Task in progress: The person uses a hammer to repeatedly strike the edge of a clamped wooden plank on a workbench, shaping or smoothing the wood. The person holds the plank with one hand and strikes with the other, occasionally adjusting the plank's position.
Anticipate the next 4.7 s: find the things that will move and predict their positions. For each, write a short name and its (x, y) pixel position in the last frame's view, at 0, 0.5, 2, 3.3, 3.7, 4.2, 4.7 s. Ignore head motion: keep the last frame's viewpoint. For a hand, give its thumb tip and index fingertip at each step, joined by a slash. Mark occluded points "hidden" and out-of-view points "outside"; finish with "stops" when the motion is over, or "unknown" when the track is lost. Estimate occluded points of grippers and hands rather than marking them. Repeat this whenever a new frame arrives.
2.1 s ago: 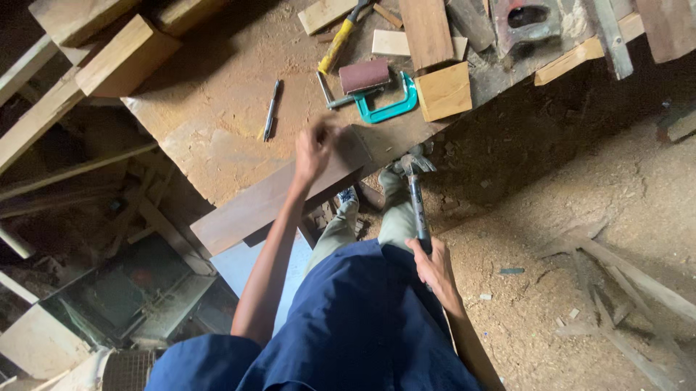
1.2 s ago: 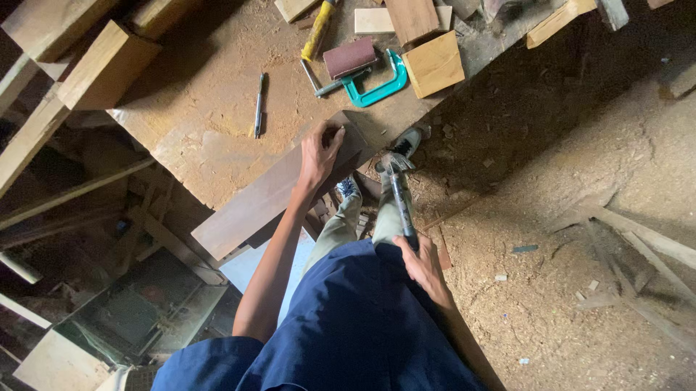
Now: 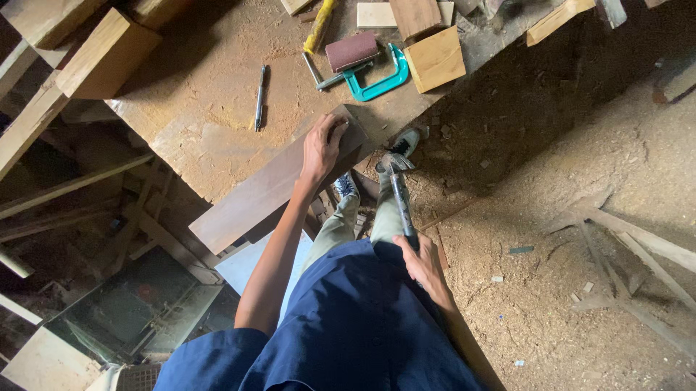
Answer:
claw hammer: (399, 198) (399, 197) (411, 165) (395, 158) (393, 160) (395, 160) (421, 166)
left hand: (342, 127)/(342, 120) (344, 128)/(344, 121) (354, 137)/(351, 132) (355, 130)/(359, 101) (354, 130)/(358, 100) (355, 131)/(357, 101) (363, 155)/(324, 103)
right hand: (396, 238)/(406, 248) (395, 237)/(405, 248) (410, 208)/(419, 224) (399, 196)/(407, 206) (397, 193)/(407, 201) (400, 195)/(408, 204) (418, 200)/(431, 215)

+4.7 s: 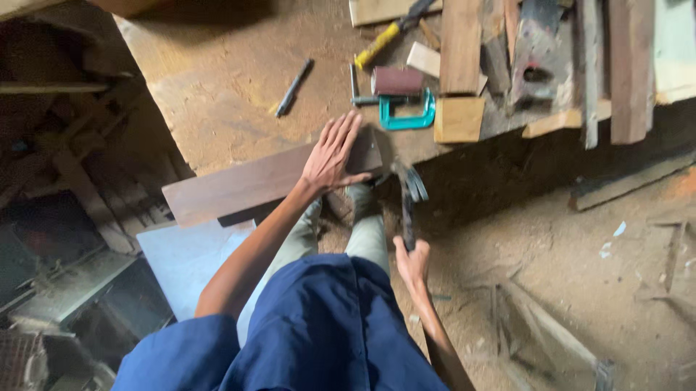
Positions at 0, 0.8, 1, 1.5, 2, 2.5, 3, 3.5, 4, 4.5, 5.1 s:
claw hammer: (409, 206) (401, 200) (399, 195) (399, 192) (395, 183) (389, 178) (395, 180) (395, 181) (399, 178) (401, 177) (392, 169)
left hand: (370, 179)/(355, 118) (367, 172)/(377, 134) (368, 171)/(377, 131) (363, 152)/(370, 132) (361, 152)/(375, 130) (360, 150)/(375, 128) (358, 152)/(372, 128) (354, 150)/(373, 128) (356, 151)/(374, 128) (361, 169)/(344, 109) (350, 174)/(337, 114)
right hand: (397, 236)/(403, 253) (396, 232)/(403, 248) (392, 228)/(400, 242) (393, 226)/(401, 242) (390, 214)/(400, 229) (391, 212)/(398, 228) (395, 213)/(404, 230) (395, 213)/(404, 231) (396, 212)/(404, 229) (399, 214)/(409, 232) (390, 207)/(398, 220)

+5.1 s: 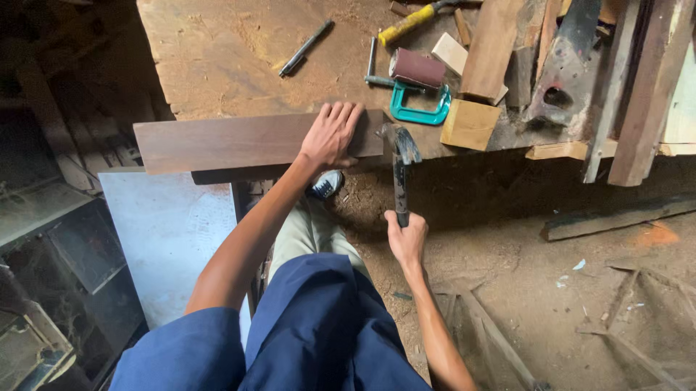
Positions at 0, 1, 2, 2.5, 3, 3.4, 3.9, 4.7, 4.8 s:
claw hammer: (400, 172) (397, 172) (397, 176) (388, 175) (393, 177) (396, 181) (391, 179) (489, 253) (446, 220)
right hand: (390, 210)/(394, 226) (392, 213)/(395, 232) (389, 213)/(394, 228) (385, 214)/(389, 230) (387, 217)/(391, 233) (385, 213)/(384, 225) (381, 212)/(381, 228) (423, 221)/(419, 236) (399, 213)/(397, 229)

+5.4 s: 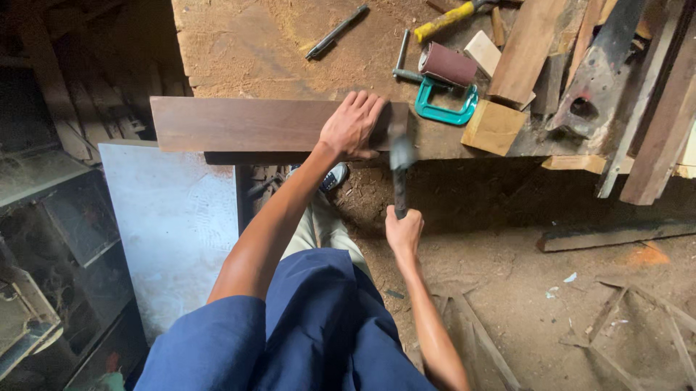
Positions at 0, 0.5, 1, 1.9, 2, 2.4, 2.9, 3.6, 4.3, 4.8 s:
claw hammer: (400, 174) (465, 200) (400, 208) (446, 161) (448, 159) (450, 154) (442, 163) (425, 179) (421, 191) (413, 156)
dark brown wooden plank: (280, 125) (273, 126) (275, 124) (274, 106) (274, 106) (274, 106) (274, 106) (274, 106) (274, 106) (258, 109)
left hand: (370, 160)/(380, 95) (366, 156)/(372, 93) (368, 155)/(376, 92) (443, 19)/(439, 23) (440, 23)/(440, 25) (437, 33)/(440, 32) (447, 32)/(447, 7) (385, 95)/(388, 89) (379, 93)/(383, 87) (369, 98)/(381, 87)
right hand: (396, 209)/(395, 228) (421, 214)/(416, 230) (399, 238)/(402, 250) (430, 196)/(425, 212) (433, 190)/(425, 208) (438, 185)/(434, 204) (426, 195)/(424, 212) (413, 212)/(412, 225) (409, 225)/(410, 239) (399, 195)/(405, 211)

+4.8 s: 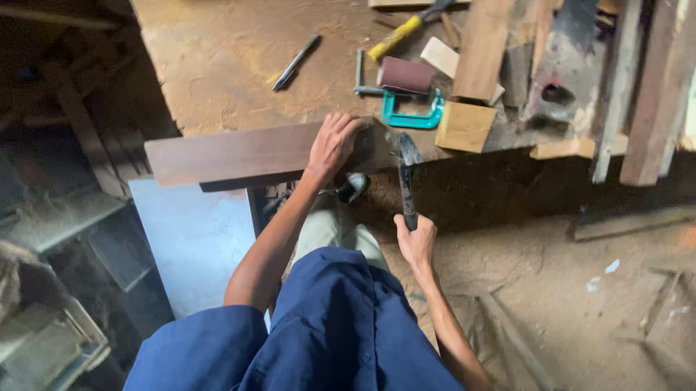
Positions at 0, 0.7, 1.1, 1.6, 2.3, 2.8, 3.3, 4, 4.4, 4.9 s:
claw hammer: (407, 179) (396, 169) (394, 167) (398, 163) (396, 169) (391, 167) (408, 189) (398, 165) stops
left hand: (355, 133)/(364, 122) (353, 148)/(363, 124) (353, 145)/(363, 124) (356, 134)/(362, 122) (359, 133)/(364, 121) (359, 133)/(361, 121) (376, 131)/(375, 101) (370, 128)/(378, 101) stops
right hand: (398, 218)/(407, 232) (394, 202)/(403, 215) (394, 204)/(402, 219) (395, 200)/(401, 213) (394, 203)/(401, 217) (392, 204)/(399, 219) (406, 225)/(412, 240) (395, 203)/(402, 220) stops

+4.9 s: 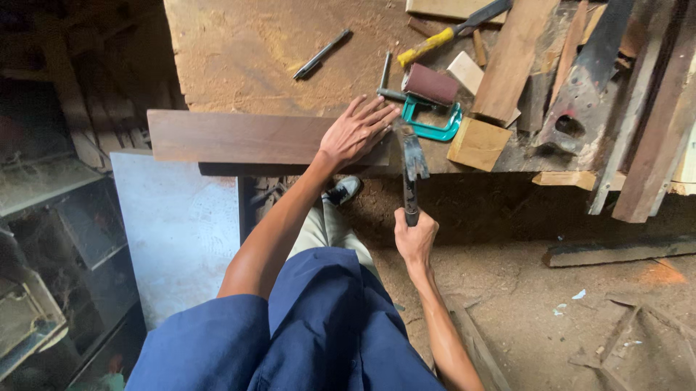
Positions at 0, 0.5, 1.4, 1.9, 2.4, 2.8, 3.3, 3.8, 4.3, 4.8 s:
claw hammer: (411, 176) (405, 173) (411, 172) (435, 167) (416, 164) (408, 170) (411, 164) (438, 182) (403, 173) (403, 166)
left hand: (386, 134)/(397, 108) (385, 134)/(398, 109) (384, 134)/(398, 109) (393, 130)/(398, 98) (348, 166)/(344, 103) stops
right hand: (401, 210)/(405, 227) (399, 209)/(403, 223) (405, 207)/(408, 225) (414, 209)/(417, 226) (404, 205)/(408, 221) (400, 206)/(406, 221) (401, 198)/(404, 211) (411, 202)/(411, 217) (399, 199)/(401, 209) (398, 192)/(399, 204)

